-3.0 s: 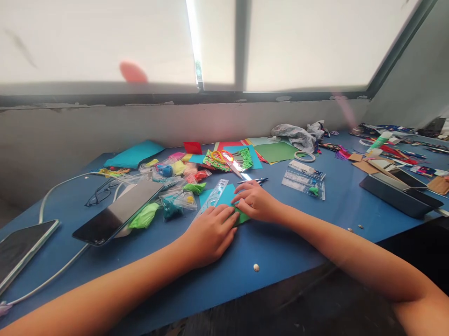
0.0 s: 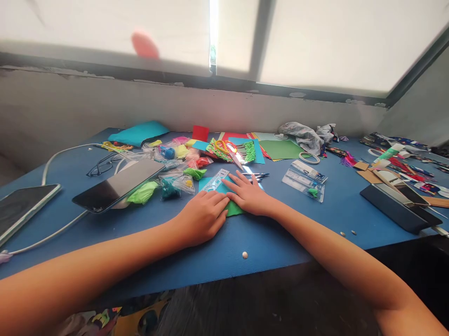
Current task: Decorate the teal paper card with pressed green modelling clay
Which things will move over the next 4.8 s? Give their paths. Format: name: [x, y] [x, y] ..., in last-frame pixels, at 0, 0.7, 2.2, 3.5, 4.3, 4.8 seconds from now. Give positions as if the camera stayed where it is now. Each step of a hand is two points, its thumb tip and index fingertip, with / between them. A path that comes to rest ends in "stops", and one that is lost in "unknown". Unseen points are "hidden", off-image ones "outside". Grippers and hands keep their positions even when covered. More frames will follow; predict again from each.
left hand: [226, 211]/[229, 204] [226, 210]/[229, 204] [226, 211]/[229, 203] [226, 211]/[234, 201] [225, 209]/[236, 191] [225, 205]/[229, 195]
right hand: [225, 194]/[220, 180] [233, 187]/[220, 176] [238, 191]/[241, 199] [239, 192]/[239, 200] [233, 190]/[238, 190] [238, 191]/[236, 183]

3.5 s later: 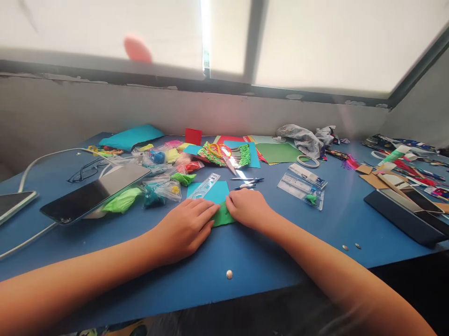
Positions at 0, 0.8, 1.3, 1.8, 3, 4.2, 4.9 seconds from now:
left hand: [211, 223]/[222, 211] [210, 221]/[223, 200] [210, 217]/[216, 204] [210, 218]/[217, 208] [210, 220]/[219, 213] stops
right hand: [229, 201]/[230, 209] [221, 198]/[226, 198] [228, 199]/[226, 190] [231, 190]/[229, 185] [227, 188]/[235, 201] [217, 191]/[241, 200] [223, 193]/[241, 200]

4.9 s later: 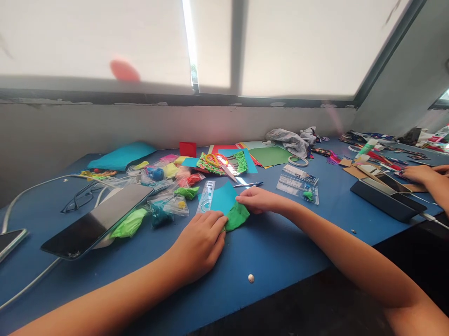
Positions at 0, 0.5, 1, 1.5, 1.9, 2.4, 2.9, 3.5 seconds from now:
left hand: [223, 230]/[229, 223] [223, 231]/[229, 219] [223, 231]/[230, 223] [223, 231]/[229, 223] [225, 233]/[230, 226] [223, 232]/[224, 230] stops
right hand: [230, 200]/[249, 204] [234, 198]/[244, 205] [235, 197]/[240, 204] [236, 201]/[238, 207] [242, 192]/[238, 193] [239, 200]/[241, 204] [229, 225]/[231, 225] [231, 232]/[227, 231]

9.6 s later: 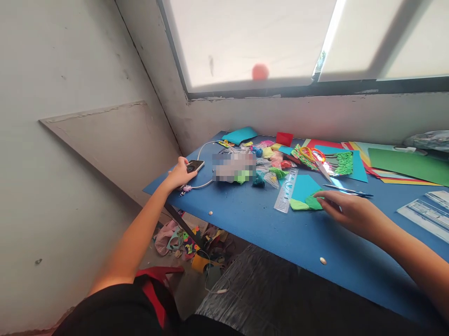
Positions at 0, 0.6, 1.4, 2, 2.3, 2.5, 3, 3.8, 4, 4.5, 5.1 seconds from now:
small lump of green clay: hidden outside outside outside outside outside outside outside outside outside [429, 195]
left hand: [197, 171]/[189, 164] [240, 304]/[257, 291] [317, 224]/[315, 213] [304, 208]/[301, 208] [299, 210]/[303, 205] [298, 207]/[303, 206] [294, 201]/[297, 203] [293, 201]/[294, 204] [293, 201]/[296, 203] [295, 205]/[300, 203] [299, 202]/[306, 203]
right hand: [319, 201]/[312, 202] [323, 198]/[316, 199] [338, 187]/[327, 186] [315, 212]/[305, 195] [312, 210]/[305, 193] [310, 207]/[304, 194] [302, 202]/[299, 202] [300, 204]/[296, 203] [300, 202]/[296, 202] [352, 193]/[354, 198] [401, 193]/[426, 206]

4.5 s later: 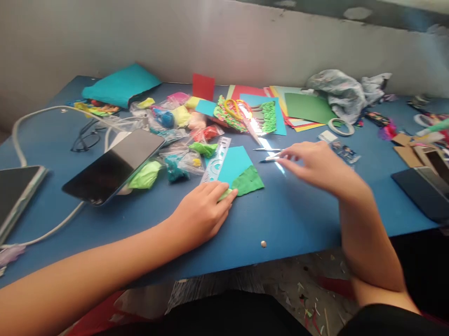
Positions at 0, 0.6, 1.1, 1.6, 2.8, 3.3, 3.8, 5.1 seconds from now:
small lump of green clay: [348, 155] [339, 153] [227, 228] hidden [225, 222] [341, 162] [331, 160] [331, 160]
left hand: [231, 203]/[237, 193] [234, 206]/[242, 198] [249, 208]/[235, 222] [247, 214]/[233, 223] [237, 228]/[238, 213] [244, 235]/[245, 227] [246, 242]/[243, 245] [237, 254]/[216, 265]
right hand: [282, 162]/[283, 165] [319, 155]/[329, 159] [235, 225]/[232, 229] [278, 177]/[274, 179] [232, 198]/[249, 209] [324, 152]/[344, 155] unknown

